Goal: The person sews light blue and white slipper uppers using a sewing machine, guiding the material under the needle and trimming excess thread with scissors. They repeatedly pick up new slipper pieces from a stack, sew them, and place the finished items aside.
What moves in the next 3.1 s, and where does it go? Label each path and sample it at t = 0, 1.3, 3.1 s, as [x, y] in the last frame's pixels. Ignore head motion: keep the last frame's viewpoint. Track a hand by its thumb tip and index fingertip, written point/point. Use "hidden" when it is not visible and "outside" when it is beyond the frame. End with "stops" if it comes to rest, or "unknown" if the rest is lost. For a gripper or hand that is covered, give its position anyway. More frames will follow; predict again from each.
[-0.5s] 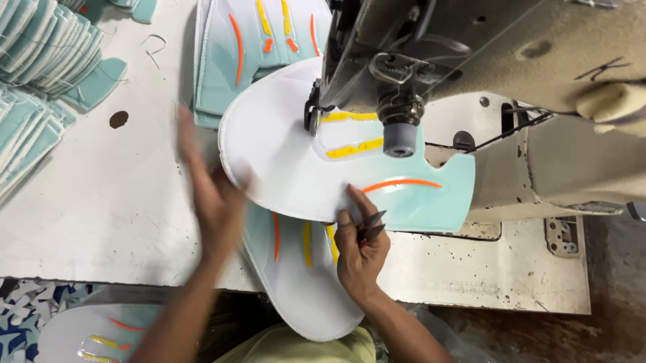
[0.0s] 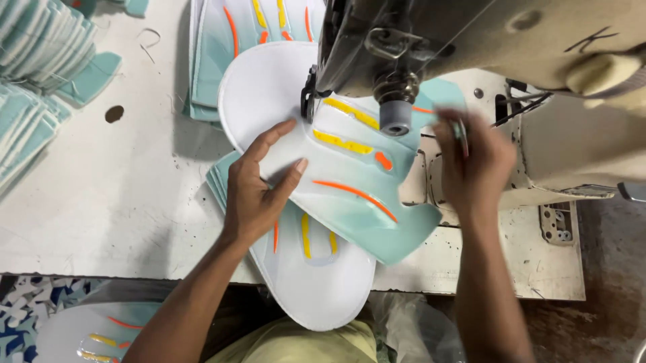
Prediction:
light blue and white slipper upper: [333, 141] [313, 141] [338, 70]
red-handled thread scissors: [460, 136] [424, 165] hidden
left hand: [301, 160]/[285, 119] [268, 133]/[256, 80] [297, 60]/[283, 40]
right hand: [435, 125]/[440, 119] [386, 161]/[395, 146] unknown

